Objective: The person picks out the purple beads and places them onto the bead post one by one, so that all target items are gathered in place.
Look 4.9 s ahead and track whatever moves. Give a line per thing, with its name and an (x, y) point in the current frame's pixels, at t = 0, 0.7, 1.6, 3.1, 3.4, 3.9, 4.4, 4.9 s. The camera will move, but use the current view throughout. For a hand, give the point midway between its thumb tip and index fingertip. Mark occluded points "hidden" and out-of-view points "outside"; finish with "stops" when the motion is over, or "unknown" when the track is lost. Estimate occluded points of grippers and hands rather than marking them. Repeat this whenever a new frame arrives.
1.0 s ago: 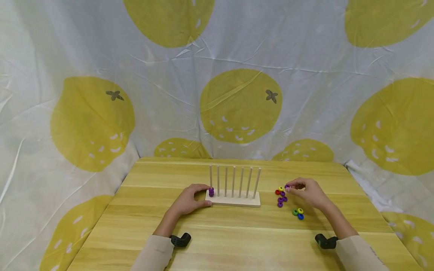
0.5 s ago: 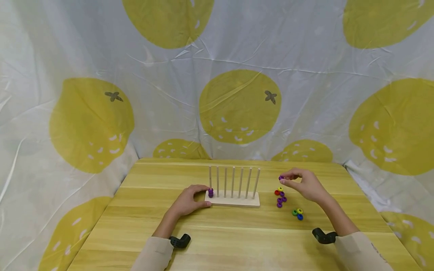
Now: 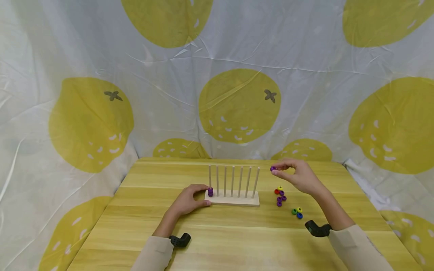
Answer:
purple bead: (273, 169) (247, 161) (219, 162) (209, 165) (210, 165) (211, 188) stops
right hand: (268, 171) (243, 164) (213, 164) (204, 169) (204, 169) (204, 168) (212, 164) (227, 163)

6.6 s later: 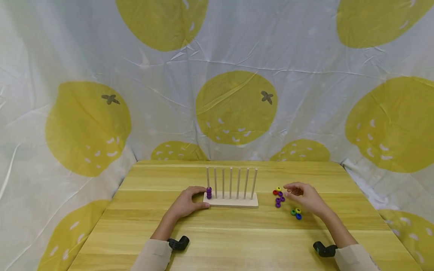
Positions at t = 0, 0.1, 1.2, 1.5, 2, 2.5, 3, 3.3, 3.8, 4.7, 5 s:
purple bead: (282, 199) (282, 199) (282, 199) (282, 199) (282, 199) (283, 198) (285, 192) (284, 187) (279, 174) (248, 160) (240, 159)
right hand: (281, 192) (281, 193) (279, 199) (279, 200) (279, 201) (279, 200) (281, 196) (280, 191) (275, 178) (244, 163) (236, 163)

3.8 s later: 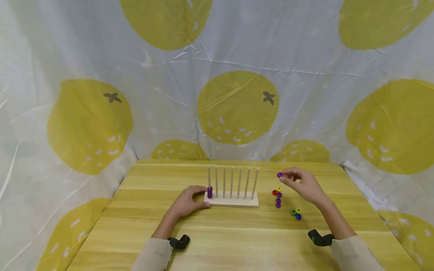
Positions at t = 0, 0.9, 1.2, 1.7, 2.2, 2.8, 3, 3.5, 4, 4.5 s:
purple bead: (279, 175) (250, 159) (241, 159) (229, 159) (216, 160) (211, 162) (210, 163) (209, 164) (209, 166) (210, 186)
right hand: (276, 178) (246, 163) (237, 162) (224, 162) (211, 163) (206, 165) (205, 166) stops

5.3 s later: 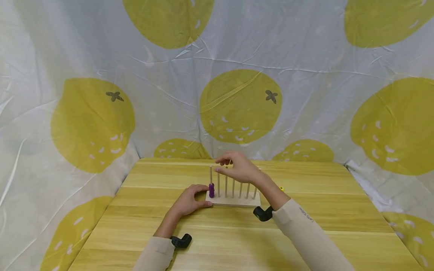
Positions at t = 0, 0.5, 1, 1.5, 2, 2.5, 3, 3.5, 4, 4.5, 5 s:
purple bead: hidden hidden (282, 194) (282, 194) (282, 194) (282, 194) (282, 195) (282, 194) (283, 194) (285, 193) (285, 181)
right hand: (211, 168) (224, 165) (246, 166) (268, 174) (278, 184) (281, 193) (279, 195) (278, 195) (278, 196) (279, 195) (281, 185)

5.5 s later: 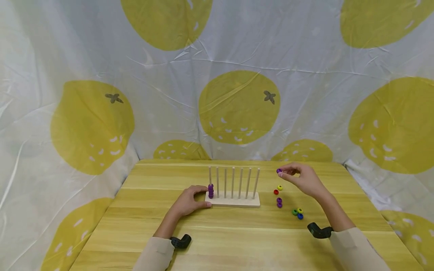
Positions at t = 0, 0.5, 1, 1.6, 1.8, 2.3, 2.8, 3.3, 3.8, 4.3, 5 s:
purple bead: (279, 171) (269, 165) (254, 161) (235, 161) (229, 161) (213, 162) (210, 165) (210, 168) (211, 183) stops
right hand: (276, 174) (265, 168) (250, 165) (230, 164) (224, 165) (208, 166) (204, 168) (204, 169) (206, 168) (216, 167) (242, 166)

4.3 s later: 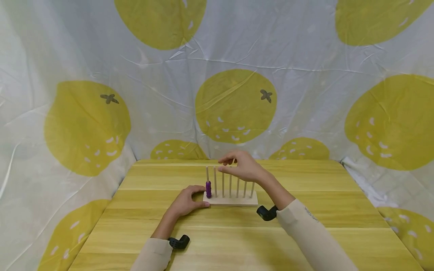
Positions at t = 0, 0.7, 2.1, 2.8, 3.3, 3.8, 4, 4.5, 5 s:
purple bead: (277, 203) (277, 203) (277, 203) (277, 203) (277, 204) (279, 201) (280, 200) (281, 194) (279, 184)
right hand: (213, 167) (239, 166) (276, 195) (275, 201) (272, 204) (274, 204) (275, 203) (275, 197) (274, 188)

